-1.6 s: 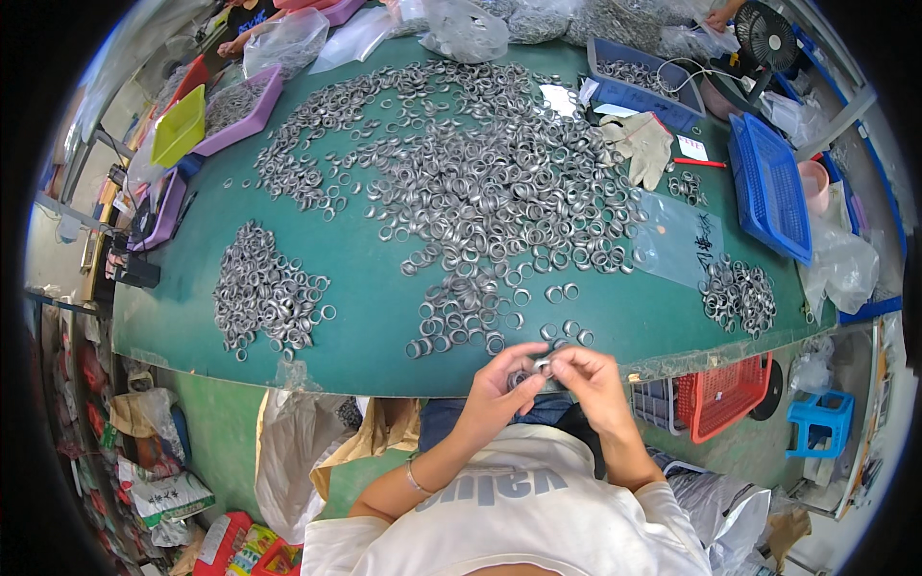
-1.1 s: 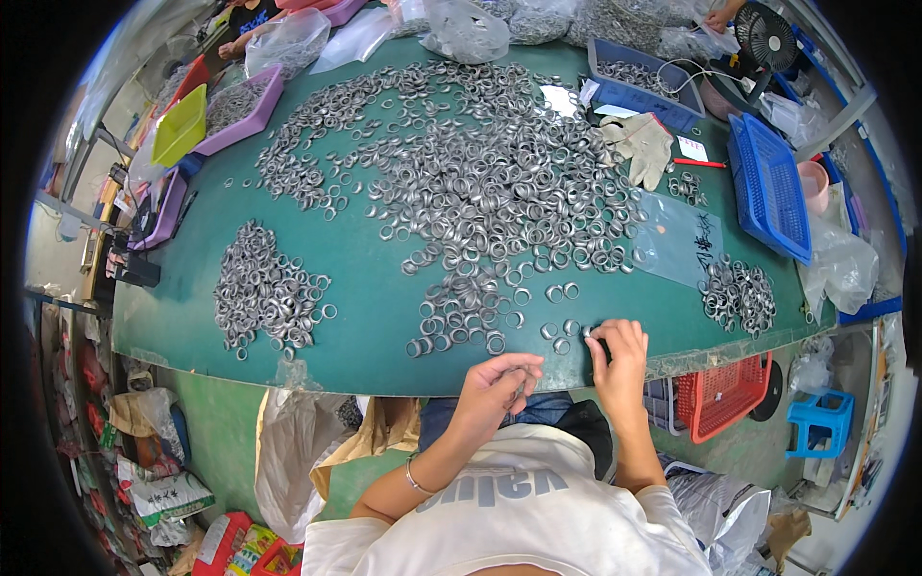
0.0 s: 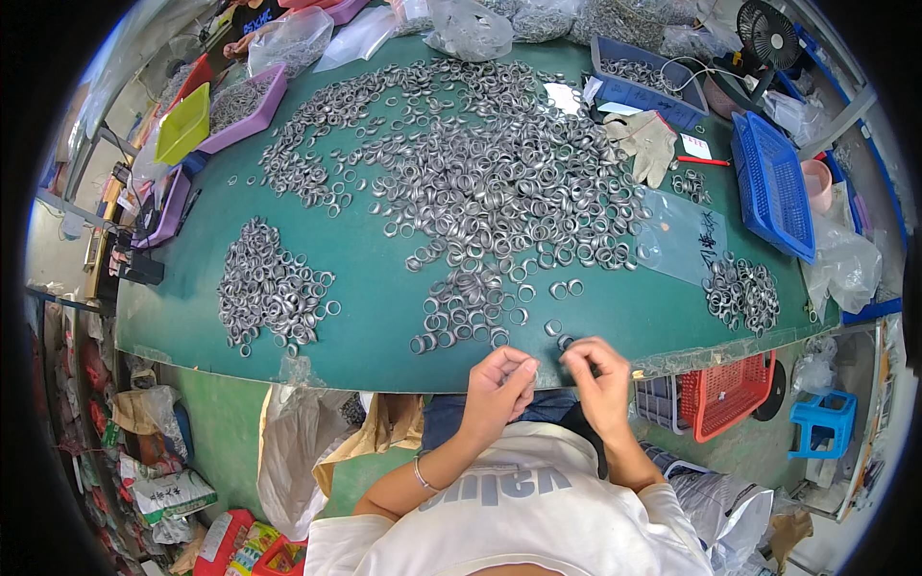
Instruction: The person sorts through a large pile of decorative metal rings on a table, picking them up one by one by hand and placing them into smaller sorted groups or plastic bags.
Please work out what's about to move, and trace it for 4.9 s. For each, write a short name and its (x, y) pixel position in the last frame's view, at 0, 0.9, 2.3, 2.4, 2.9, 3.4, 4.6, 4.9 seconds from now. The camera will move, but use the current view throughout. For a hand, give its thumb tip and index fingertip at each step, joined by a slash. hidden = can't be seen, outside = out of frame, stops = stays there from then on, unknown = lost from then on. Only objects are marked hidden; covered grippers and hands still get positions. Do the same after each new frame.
bunch of silver metal rings: (511, 380) (513, 385) (510, 376) (509, 376) (497, 364) (496, 379) (320, 293) (324, 291)
silver metal ring: (559, 289) (559, 289) (558, 285) (560, 283) (527, 351) hidden hidden hidden
left hand: (533, 368)/(540, 355) (530, 364)/(540, 350) (520, 355)/(532, 356) (521, 356)/(533, 348) (521, 357)/(527, 346) (506, 360)/(515, 351) (333, 315)/(334, 294) (346, 307)/(339, 292)
right hand: (565, 359)/(566, 355) (553, 338)/(560, 329) (563, 291)/(569, 286) (564, 290)/(569, 285) (535, 348)/(531, 352) (543, 312)/(543, 309) (544, 315)/(543, 293) (485, 240)/(480, 197)

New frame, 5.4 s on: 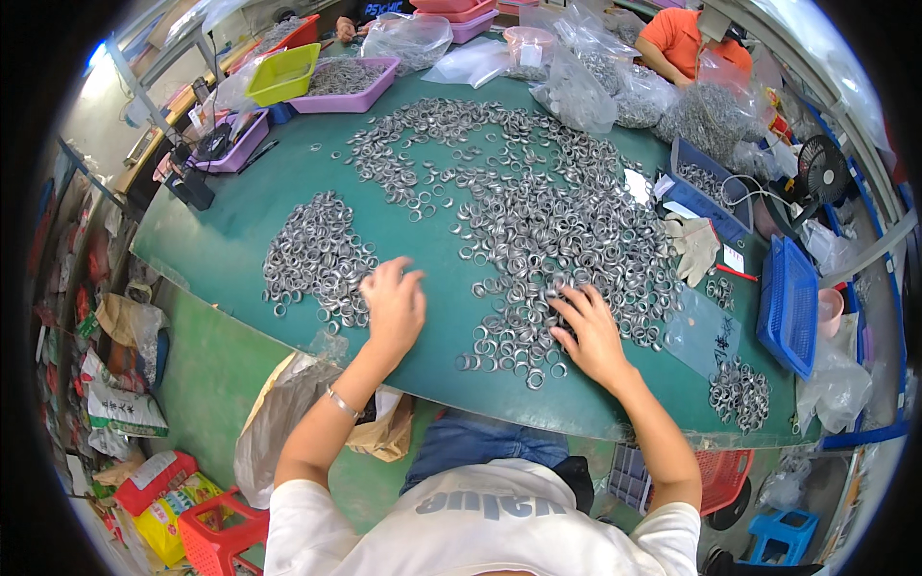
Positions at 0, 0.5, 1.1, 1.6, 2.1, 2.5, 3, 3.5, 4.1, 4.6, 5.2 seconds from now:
left hand: (416, 287)/(423, 274) (532, 223)/(539, 216) (606, 354)/(628, 337) (642, 409)/(664, 389) (643, 380)/(659, 358) (583, 293)/(576, 266) (579, 293)/(575, 268) (592, 296)/(587, 272) (581, 298)/(578, 274) (577, 296)/(574, 272) (557, 290)/(555, 269)
right hand: (555, 332)/(555, 303) (557, 352)/(562, 323) (604, 360)/(608, 357) (651, 396)/(642, 394) (700, 384)/(695, 389) (739, 372)/(746, 370) unknown

